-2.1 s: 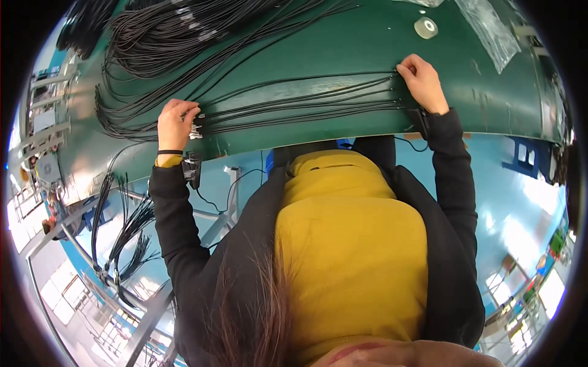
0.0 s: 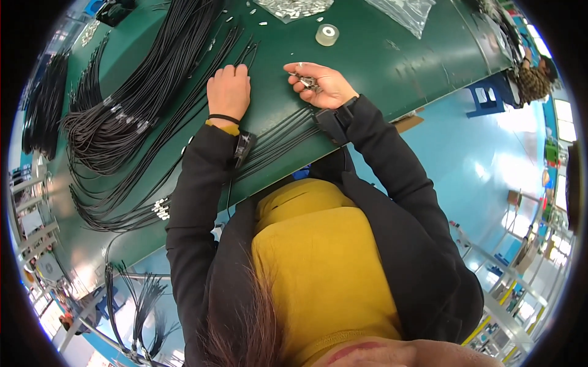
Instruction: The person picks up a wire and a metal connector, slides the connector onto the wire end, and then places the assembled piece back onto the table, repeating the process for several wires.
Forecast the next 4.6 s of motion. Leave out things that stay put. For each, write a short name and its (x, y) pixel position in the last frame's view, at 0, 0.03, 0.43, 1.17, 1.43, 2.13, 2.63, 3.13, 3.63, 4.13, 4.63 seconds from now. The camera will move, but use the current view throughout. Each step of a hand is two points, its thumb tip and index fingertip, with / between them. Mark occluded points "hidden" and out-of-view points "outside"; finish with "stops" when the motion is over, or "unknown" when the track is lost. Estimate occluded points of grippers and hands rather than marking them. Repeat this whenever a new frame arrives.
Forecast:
black wire: (175, 165) (176, 164) (187, 153) (190, 164) (189, 169) (193, 171) stops
handful of metal connectors: (309, 83) (309, 83) (312, 80) (318, 84) (318, 85) (316, 79) (332, 86) (336, 86) (330, 91) (320, 87) (325, 83)
left hand: (245, 81)/(241, 75) (246, 78)/(243, 72) (268, 83)/(266, 80) (280, 97)/(278, 95) (281, 97)/(277, 97) (288, 91)/(284, 88) (295, 83)/(291, 76) (298, 90)/(294, 89) (296, 94)/(291, 92) (295, 94)/(283, 81) (292, 86)/(282, 71)
right hand: (302, 61)/(291, 68) (302, 61)/(290, 69) (304, 60)/(291, 66) (307, 60)/(294, 61) (303, 63)/(292, 63) (302, 66)/(295, 72) (324, 56)/(312, 67) (321, 59)/(311, 71) (310, 67)/(303, 78) (299, 72)/(296, 82) (309, 63)/(301, 73)

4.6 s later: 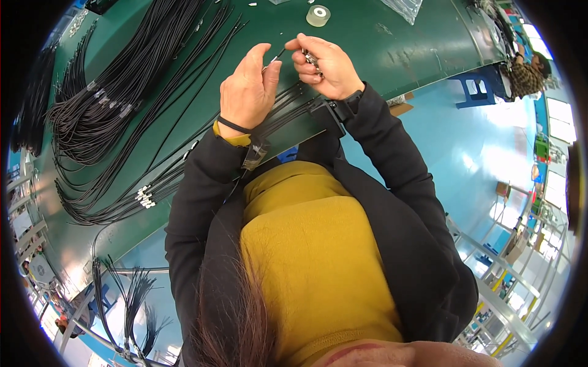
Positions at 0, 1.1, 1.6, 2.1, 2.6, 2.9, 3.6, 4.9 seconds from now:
black wire: (166, 137) (166, 137) (162, 148) (171, 136) (172, 139) (172, 139) (174, 140) (171, 145)
handful of metal connectors: (311, 61) (320, 73) (303, 67) (305, 53) (309, 58) (310, 62) hidden hidden
left hand: (277, 65)/(267, 49) (142, 192)/(137, 184) (230, 64)/(222, 60) (261, 70)/(264, 60) (263, 74)/(266, 66) (259, 77)/(265, 67) (277, 76)/(277, 71) (278, 80)/(277, 72)
right hand: (295, 40)/(287, 51) (305, 73)/(310, 78) (292, 68)/(283, 78) (291, 55)/(285, 61) (296, 64)/(294, 68) (298, 69)/(295, 77) (293, 78)/(291, 77) (286, 84)/(288, 81)

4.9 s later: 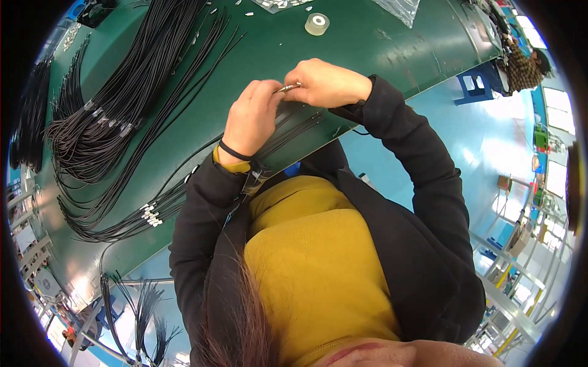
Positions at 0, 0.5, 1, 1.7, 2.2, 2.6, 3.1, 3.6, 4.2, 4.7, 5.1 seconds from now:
black wire: (177, 169) (177, 173) (175, 168) (175, 175) (163, 187) (168, 174) (173, 159) (175, 163) (182, 174) hidden hidden
black wire: hidden hidden hidden hidden hidden hidden hidden hidden hidden (150, 168) (171, 155)
handful of metal connectors: hidden (306, 73) (309, 78) (310, 77) (304, 81) (310, 78) (317, 75) (313, 71) (319, 71) (324, 70) (314, 73)
left hand: (281, 96)/(279, 87) (271, 87)/(268, 79) (273, 91)/(270, 79) (280, 89)/(277, 84) (260, 109)/(257, 107) (255, 104)/(252, 103) (165, 168)/(162, 165) (147, 193)/(145, 189) (154, 192)/(151, 194) (227, 120)/(224, 112) (273, 79)/(269, 74)
right hand: (289, 99)/(291, 95) (285, 82)/(287, 85) (285, 84)/(285, 92) (285, 78)/(286, 81) (284, 83)/(282, 83) (287, 78)/(287, 79) (298, 76)/(300, 78) (297, 72)/(299, 75) (314, 88)/(318, 89) (307, 58)/(300, 57) (297, 60)/(293, 61)

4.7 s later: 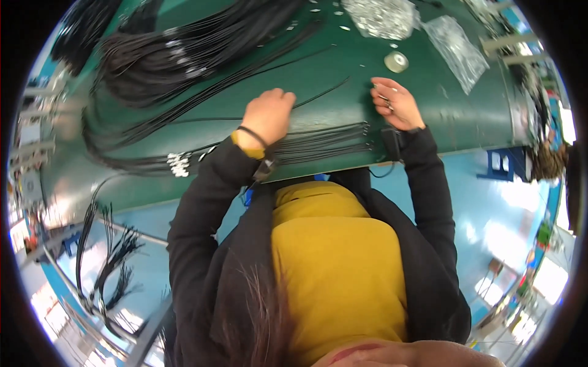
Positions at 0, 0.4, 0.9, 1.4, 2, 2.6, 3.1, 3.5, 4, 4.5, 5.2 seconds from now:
black wire: (198, 119) (225, 116) (231, 117) (230, 119) (230, 120) (234, 119) (235, 120) (235, 120) (222, 123) (218, 133) (236, 142)
handful of metal connectors: (388, 102) (379, 102) (373, 105) (372, 106) (373, 109) (366, 106) (375, 110) (373, 114) (381, 109) (389, 104) hidden
left hand: (289, 108)/(289, 101) (344, 91)/(342, 86) (345, 93)/(346, 89) (345, 97)/(346, 93) (345, 97)/(346, 94) (352, 95)/(351, 89) (346, 99)/(345, 98) (346, 99)/(346, 98) (343, 99)/(342, 96) (180, 140)/(180, 137) (209, 115)/(210, 110)
right hand: (378, 86)/(372, 82) (370, 85)/(365, 83) (364, 89)/(360, 89) (367, 85)/(363, 83) (365, 87)/(363, 90) (361, 88)/(355, 94) (367, 92)/(362, 89) (365, 88)/(362, 89) (355, 87)/(355, 95) (371, 97)/(375, 105) (388, 102)/(385, 109)

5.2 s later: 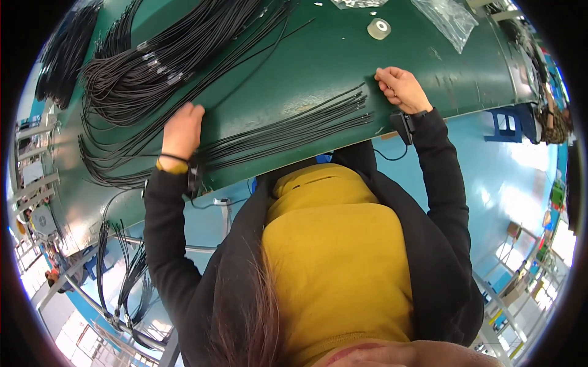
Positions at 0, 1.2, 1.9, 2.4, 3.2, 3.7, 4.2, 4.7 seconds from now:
black wire: (204, 112) (211, 126) (215, 128) (215, 129) (208, 138) (208, 124) (209, 144) (255, 127)
handful of metal connectors: hidden (369, 73) (355, 77) (360, 78) (367, 72) (371, 68) (364, 88) (382, 81)
left hand: (198, 117)/(198, 112) (325, 71)/(332, 63) (335, 70)/(339, 62) (330, 67)/(331, 63) (333, 71)/(333, 67) (191, 132)/(190, 128) (179, 153)/(177, 149) (178, 112)/(175, 104)
right hand: (377, 72)/(375, 79) (358, 54)/(354, 59) (340, 59)/(338, 69) (346, 54)/(342, 59) (346, 56)/(343, 64) (360, 65)/(363, 68) (355, 90)/(357, 90) (371, 59)/(369, 72)

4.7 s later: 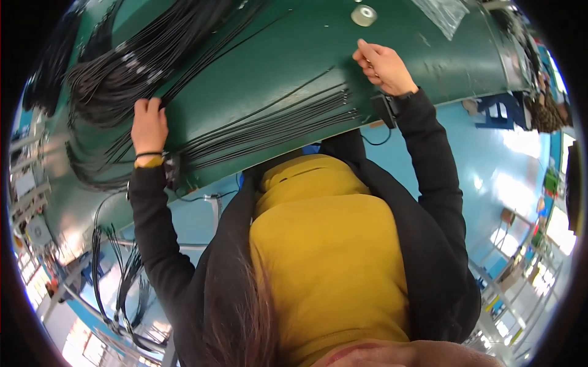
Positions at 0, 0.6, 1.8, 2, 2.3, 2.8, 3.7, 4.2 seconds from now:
black wire: (169, 101) (184, 107) (191, 129) (190, 127) (194, 127) (194, 131) (198, 128) (206, 126)
handful of metal connectors: (372, 68) (348, 63) (348, 65) (346, 62) (346, 58) (346, 60) (347, 86) (347, 106)
left hand: (162, 107)/(159, 99) (242, 56)/(240, 50) (213, 57)/(214, 48) (251, 59)/(251, 52) (261, 56)/(257, 54) (304, 65)/(302, 59) (312, 69)/(309, 65) (349, 86)/(354, 70)
right hand: (360, 46)/(358, 60) (338, 30)/(335, 56) (339, 46)/(332, 48) (339, 40)/(330, 48) (341, 36)/(331, 47) (337, 33)/(335, 42) (316, 49)/(319, 61) (381, 70)/(344, 115)

